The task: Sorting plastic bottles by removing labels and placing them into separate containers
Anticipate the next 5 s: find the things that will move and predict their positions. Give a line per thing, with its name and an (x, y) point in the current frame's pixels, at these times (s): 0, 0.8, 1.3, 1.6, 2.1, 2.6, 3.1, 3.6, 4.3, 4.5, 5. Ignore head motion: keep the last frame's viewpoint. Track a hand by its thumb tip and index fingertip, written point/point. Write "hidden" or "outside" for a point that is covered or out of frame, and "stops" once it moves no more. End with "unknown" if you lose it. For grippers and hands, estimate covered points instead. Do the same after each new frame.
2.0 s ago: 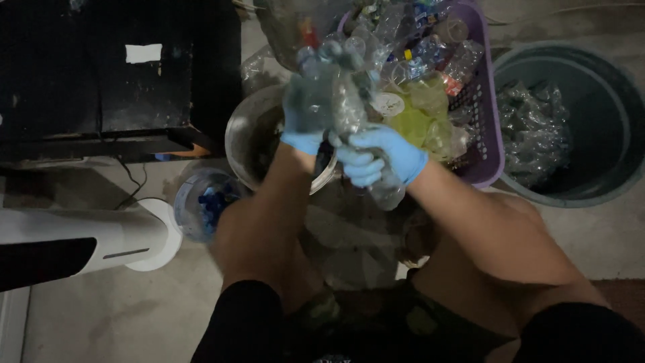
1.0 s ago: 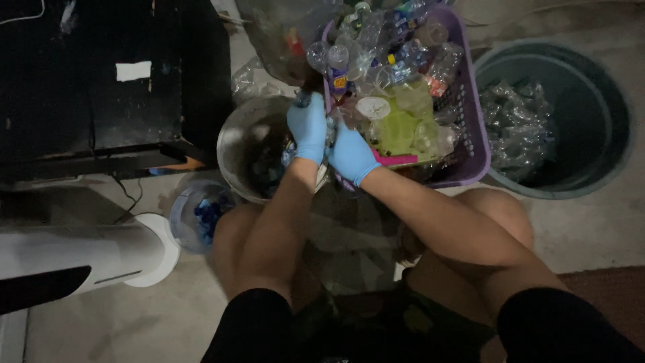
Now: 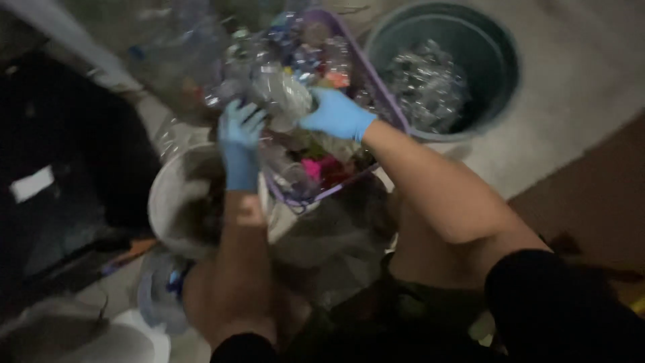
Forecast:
crumpled clear plastic bottle: (280, 96) (477, 79) (475, 111) hidden hidden hidden hidden hidden hidden hidden hidden
purple-label Fruit Tea bottle: hidden hidden hidden hidden hidden hidden hidden (293, 59) (321, 129) (321, 149) (342, 116)
yellow bottle cap: hidden hidden hidden hidden hidden hidden hidden hidden (342, 109) (340, 130) (376, 86)
left hand: (236, 107)/(236, 102) (252, 149)/(226, 142) (255, 150)/(233, 141) (252, 161)/(227, 149) (259, 153)/(231, 142) (260, 161)/(236, 142) (257, 154)/(232, 137) (261, 152)/(233, 138) (325, 167)/(289, 124) (327, 165)/(303, 129) (327, 158)/(305, 138)
right hand: (298, 126)/(304, 108) (461, 80)/(460, 94) (460, 123)/(460, 121) (460, 79)/(486, 82) (320, 68)/(321, 54) (286, 69)/(284, 60) (293, 83)/(292, 71) (303, 59)/(304, 46) (336, 119)/(341, 107) (330, 141)/(333, 126) (366, 97)/(371, 85)

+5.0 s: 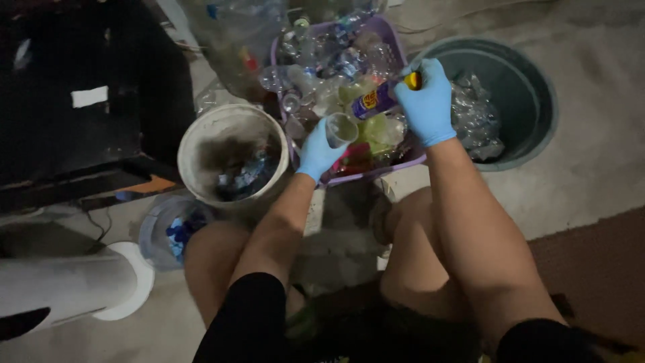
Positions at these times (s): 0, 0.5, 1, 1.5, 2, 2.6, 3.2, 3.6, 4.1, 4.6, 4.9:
purple-label Fruit Tea bottle: (375, 100) (381, 105) (344, 88) (261, 112) (299, 119) (305, 149) (313, 139) (296, 126) (292, 135) (289, 129) (308, 145)
yellow bottle cap: (413, 80) (414, 84) (374, 73) (268, 74) (270, 75) (253, 114) (261, 109) hidden hidden hidden hidden
clear plastic cup: (341, 129) (330, 118) hidden hidden hidden hidden hidden hidden hidden hidden hidden
left hand: (349, 142)/(334, 120) (344, 143)/(323, 114) (318, 114)/(308, 100) (282, 133)/(264, 102) (246, 98)/(255, 84) (263, 103)/(258, 125) (263, 102)/(277, 97) (269, 102)/(271, 113) (265, 104)/(267, 113) (257, 99)/(257, 100) (266, 96)/(271, 101)
right hand: (401, 88)/(409, 77) (403, 90)/(410, 85) (364, 77)/(373, 44) (275, 98)/(285, 63) (289, 130)/(292, 121) (306, 158)/(296, 155) (307, 149)/(307, 146) (299, 146)/(304, 127) (291, 159)/(292, 129) (287, 150)/(293, 126) (298, 149)/(294, 138)

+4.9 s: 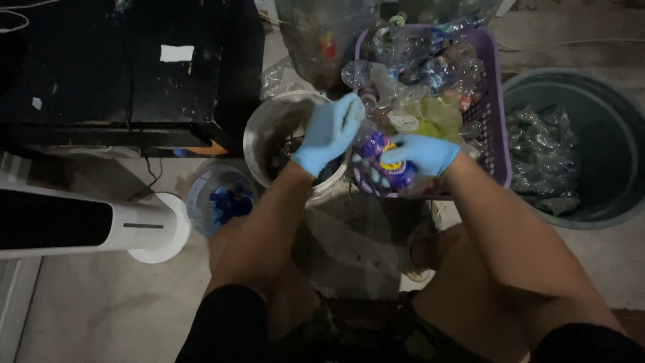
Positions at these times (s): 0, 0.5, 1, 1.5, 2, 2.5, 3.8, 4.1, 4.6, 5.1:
purple-label Fruit Tea bottle: (387, 159) (387, 156) (390, 160) (378, 129) (363, 136) (331, 136) (339, 138) (383, 128) (414, 114) (367, 98)
left hand: (361, 101)/(362, 106) (362, 97)/(365, 108) (365, 104)/(367, 113) (330, 87)/(334, 87) (260, 124)/(253, 122) (226, 180)/(220, 177) (342, 112)/(339, 94) (393, 92)/(390, 81) (422, 81)/(411, 70) (368, 64)/(358, 47)
right hand: (377, 161)/(370, 147) (371, 160)/(368, 146) (374, 161)/(368, 146) (373, 149)/(386, 131) (360, 159)/(369, 135) (329, 157)/(334, 133) (325, 142)/(325, 124) (368, 131)/(367, 118) (401, 144)/(406, 121) (375, 180)/(384, 167)

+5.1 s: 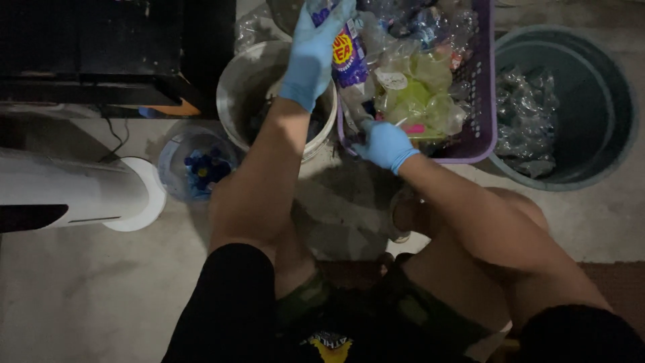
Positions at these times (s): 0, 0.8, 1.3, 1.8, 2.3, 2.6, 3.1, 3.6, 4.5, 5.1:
purple-label Fruit Tea bottle: (345, 52) (311, 39) (342, 30) (320, 6) (329, 12) (332, 14) (315, 12) (330, 21) (316, 20) (315, 20)
dark-handled scissors: (355, 133) (377, 80) (393, 67) (375, 114) (365, 116) (365, 112) (362, 117) (360, 103) (365, 119) (369, 113)
left hand: (346, 11)/outside outside (350, 19)/(333, 17) outside/(291, 3) outside (333, 3)/outside outside (325, 6)/outside (310, 0)/outside outside
right hand: (353, 146)/(363, 132) (372, 113)/(369, 84) (364, 103)/(378, 74) (376, 129)/(361, 136) (361, 129)/(363, 149) (357, 126)/(358, 135) (357, 135)/(363, 152) (354, 131)/(349, 121) (358, 137)/(364, 151) (367, 134)/(362, 139)

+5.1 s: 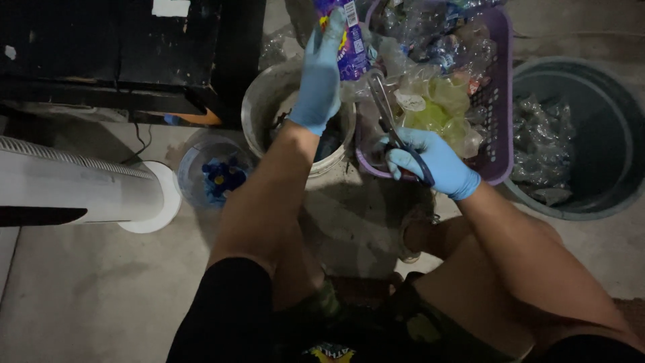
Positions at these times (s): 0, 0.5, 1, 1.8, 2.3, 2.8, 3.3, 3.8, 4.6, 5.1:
purple-label Fruit Tea bottle: (346, 42) (346, 44) (341, 45) (345, 46) (345, 49) (336, 43) (343, 48) (344, 48) (332, 60) (337, 63)
dark-handled scissors: (392, 131) (390, 134) (380, 129) (388, 138) (381, 133) (386, 138) (383, 138) (406, 113) (375, 141) (370, 158)
left hand: (337, 21)/(345, 16) (352, 28)/(355, 16) (324, 28)/(351, 17) (352, 30)/(353, 19) (329, 26)/(360, 35) (325, 22)/(333, 14) (338, 28)/(356, 29) (330, 26)/(356, 30) (319, 35)/(324, 25) (325, 44)/(331, 26)
right hand: (389, 151)/(384, 156) (388, 152)/(383, 162) (375, 151)/(363, 141) (386, 154)/(372, 156) (375, 156)/(362, 143) (384, 158)/(369, 151) (377, 158)/(366, 147) (390, 136)/(388, 122) (371, 149)/(375, 132) (368, 167)/(374, 156)

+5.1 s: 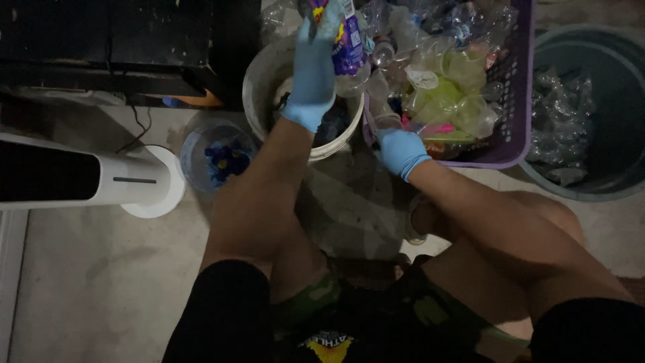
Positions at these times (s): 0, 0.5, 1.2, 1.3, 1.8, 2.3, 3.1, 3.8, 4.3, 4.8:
purple-label Fruit Tea bottle: (345, 40) (393, 50) (435, 27) (435, 28) (433, 31) (448, 33) (429, 36) (443, 37) (423, 39) (430, 38)
left hand: (332, 19)/outside (376, 34)/(388, 12) (410, 84)/(411, 70) (410, 83)/(412, 71) (400, 85)/(400, 71) (420, 78)/(411, 68) (409, 77)/(407, 72) (419, 84)/(410, 78) (397, 62)/(393, 60) (415, 84)/(408, 76)
right hand: (376, 150)/(382, 139) (412, 109)/(385, 72) (423, 96)/(418, 44) (422, 97)/(420, 45) (414, 98)/(421, 46) (429, 91)/(425, 49) (429, 83)/(424, 40) (449, 81)/(430, 47) (439, 75)/(432, 37) (439, 74)/(427, 43)

